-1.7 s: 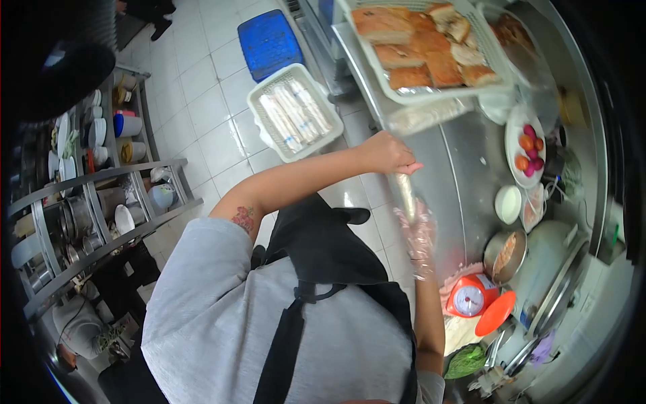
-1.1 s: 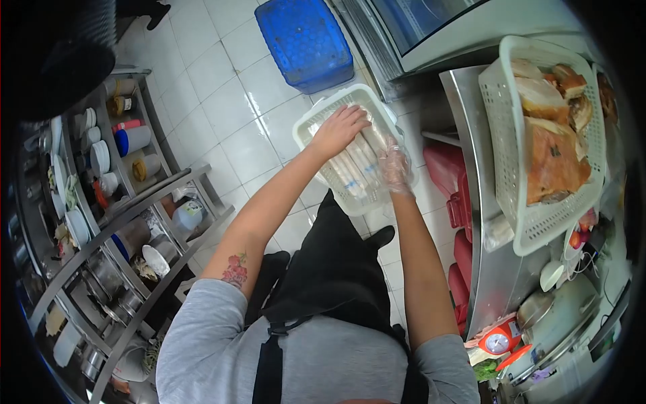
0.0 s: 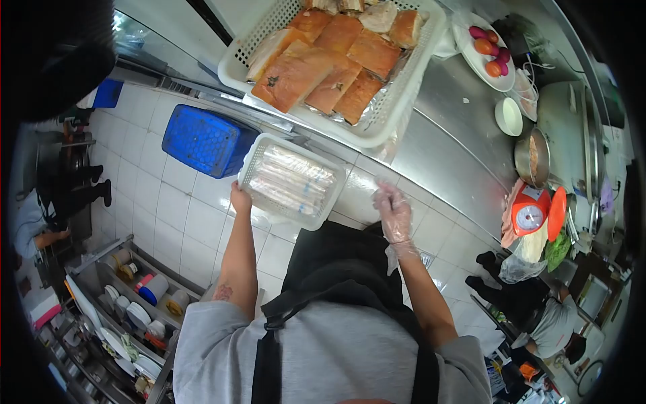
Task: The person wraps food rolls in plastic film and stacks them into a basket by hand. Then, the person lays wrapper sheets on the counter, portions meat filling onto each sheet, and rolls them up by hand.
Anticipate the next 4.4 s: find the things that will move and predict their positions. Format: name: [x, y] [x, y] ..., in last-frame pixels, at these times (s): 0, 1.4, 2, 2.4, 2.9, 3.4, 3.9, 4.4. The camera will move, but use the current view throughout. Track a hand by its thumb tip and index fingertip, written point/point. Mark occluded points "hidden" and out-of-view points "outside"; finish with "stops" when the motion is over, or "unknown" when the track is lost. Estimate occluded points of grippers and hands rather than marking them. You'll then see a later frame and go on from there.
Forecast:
white plastic basket of spring rolls: [292, 181] [288, 181] [288, 181] [288, 181] [289, 184] [288, 186] [275, 178] [318, 176]
clear plastic film bundle: [394, 139] [405, 187] [289, 204] [278, 193] [284, 188] [284, 188] [278, 178] [278, 178]
left hand: [242, 189]/[236, 179] [399, 191]/[410, 184] [288, 207]/[278, 202] [267, 200]/[248, 187] [263, 184]/[235, 180] [254, 198]/[262, 189] [242, 190]/[247, 181] [288, 199]/[276, 181]
right hand: [376, 192]/[376, 185] [413, 214]/[416, 178] [311, 218]/[316, 202] [297, 212]/[304, 198] [305, 215]/[304, 200] [315, 207]/[313, 190] [322, 191]/[329, 165] [456, 253]/[447, 244]

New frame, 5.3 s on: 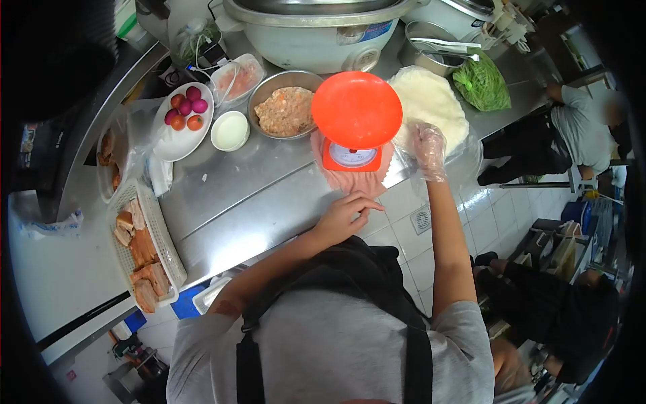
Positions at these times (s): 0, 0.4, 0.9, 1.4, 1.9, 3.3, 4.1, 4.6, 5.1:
thin round wrapper sheet: [428, 106] [457, 96] [428, 109] [472, 81] [282, 203] [261, 200] [253, 216] [248, 204] [248, 204]
left hand: [366, 214]/[379, 207] [354, 194]/[363, 183] [414, 134]/[405, 134] [427, 145]/[429, 140] [260, 200]/[256, 191] [225, 198]/[208, 188] [221, 257]/[228, 244] [238, 231]/[235, 218] [269, 139]/[249, 128]
right hand: [413, 130]/[416, 124] [476, 74]/[474, 74] [423, 135]/[420, 127] [508, 74]/[502, 64] [431, 91]/[433, 74] [281, 188]/[276, 171] [301, 221]/[294, 209] [270, 129]/[271, 98] [270, 119]/[258, 106]

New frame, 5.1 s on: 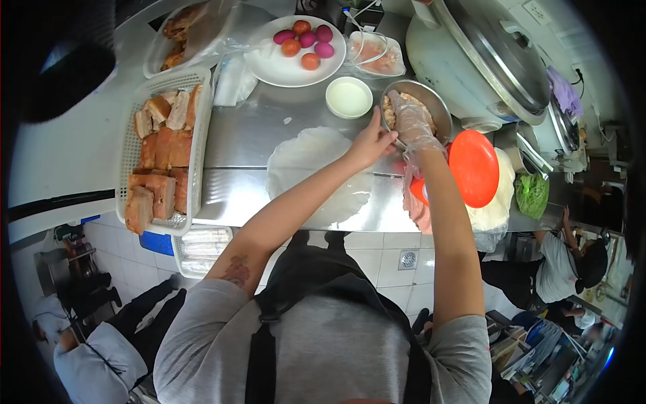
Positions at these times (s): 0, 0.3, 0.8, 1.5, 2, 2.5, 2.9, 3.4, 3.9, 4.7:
portion of minced meat filling: hidden [406, 108] [454, 116] [477, 165] [480, 182] [465, 159] [357, 184] [300, 170] stops
left hand: [392, 136]/[371, 110] [396, 125]/[377, 96] [357, 178]/[361, 150] [329, 218]/[335, 197] [320, 258]/[326, 243] [303, 223]/[307, 207] [291, 215]/[293, 204] [300, 186]/[299, 168] [295, 179]/[298, 158] [295, 176]/[298, 160]
right hand: [396, 118]/[392, 97] [389, 114]/[391, 109] [460, 108]/[458, 100] [471, 172]/[486, 152] [496, 177]/[494, 169] [454, 159]/[469, 147] [336, 178]/[339, 155] [304, 179]/[302, 156] [300, 174]/[304, 157] [304, 174]/[306, 161]

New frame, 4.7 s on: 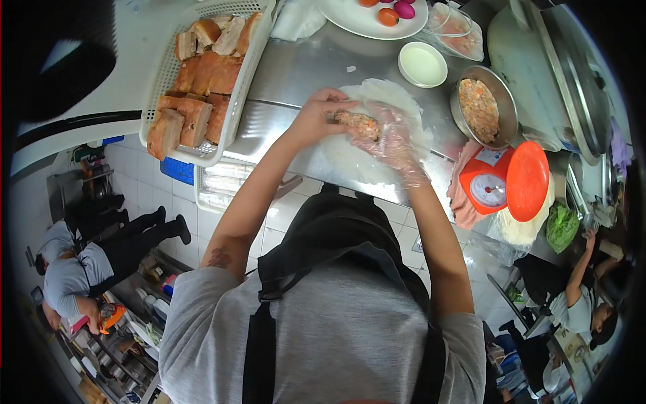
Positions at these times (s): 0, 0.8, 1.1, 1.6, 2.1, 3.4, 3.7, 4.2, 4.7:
portion of minced meat filling: [356, 123] [362, 122] [358, 125] [354, 125] [383, 132] stops
left hand: [349, 129]/[357, 113] [349, 131]/[353, 121] [342, 128]/[348, 117] [339, 130]/[351, 114] [373, 140]/[376, 131] [390, 147]/[396, 130] [393, 147]/[400, 132] [398, 143]/[403, 131] [402, 152]/[410, 138]
right hand: [359, 129]/[365, 116] [360, 133]/[363, 124] [355, 134]/[364, 113] [366, 138]/[365, 126] [389, 144]/[397, 134] [400, 145]/[403, 133] [407, 147]/[409, 134] [408, 148]/[414, 139] [417, 154]/[419, 139]

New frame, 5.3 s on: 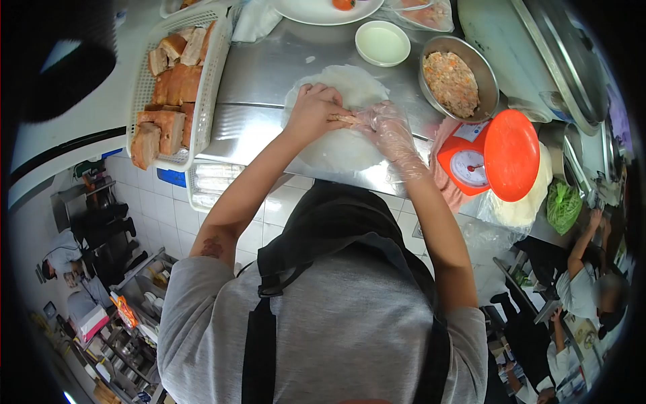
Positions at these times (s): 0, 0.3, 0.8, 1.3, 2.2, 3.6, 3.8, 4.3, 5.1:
portion of minced meat filling: [344, 119] [334, 118] [325, 116] [330, 116] [340, 122] [342, 117] stops
left hand: [346, 129]/[350, 115] [328, 124]/[332, 108] [302, 122]/[306, 102] [288, 117]/[294, 103] [294, 113]/[291, 103] [328, 124]/[331, 109] [343, 127]/[347, 112] [365, 131]/[369, 121] [376, 132]/[382, 120]
right hand: [356, 131]/[357, 115] [341, 128]/[340, 110] [309, 123]/[316, 108] [300, 119]/[305, 103] [297, 120]/[300, 113] [344, 127]/[350, 117] [352, 128]/[359, 119] [369, 132]/[372, 119] [392, 135]/[397, 125]

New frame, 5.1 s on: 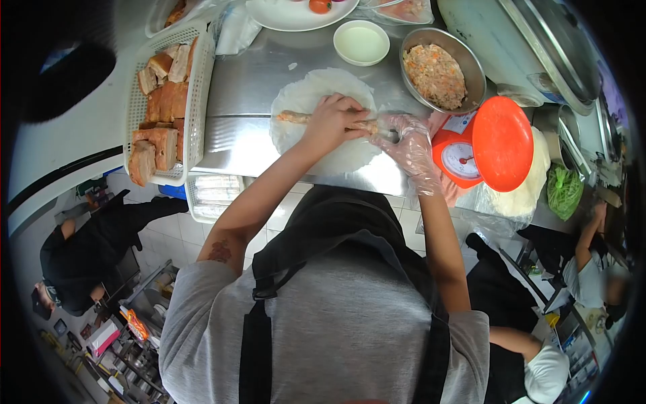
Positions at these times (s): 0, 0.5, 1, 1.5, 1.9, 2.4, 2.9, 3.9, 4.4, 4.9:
portion of minced meat filling: [331, 121] [333, 122] [331, 122] [328, 122] [325, 124] [319, 122] stops
left hand: [362, 132]/[367, 119] [352, 134]/[360, 121] [364, 136]/[369, 125] [345, 129]/[350, 118] [332, 132]/[337, 118] [312, 126]/[317, 115] [295, 127]/[301, 115] [270, 123]/[270, 117] [270, 129]/[272, 124] [264, 140]/[270, 126]
right hand: [379, 134]/[383, 123] [373, 135]/[375, 120] [380, 140]/[385, 128] [365, 132]/[370, 118] [345, 131]/[349, 115] [322, 131]/[325, 117] [304, 127]/[317, 118] [281, 125]/[285, 114] [297, 124]/[305, 113] [349, 133]/[352, 120]

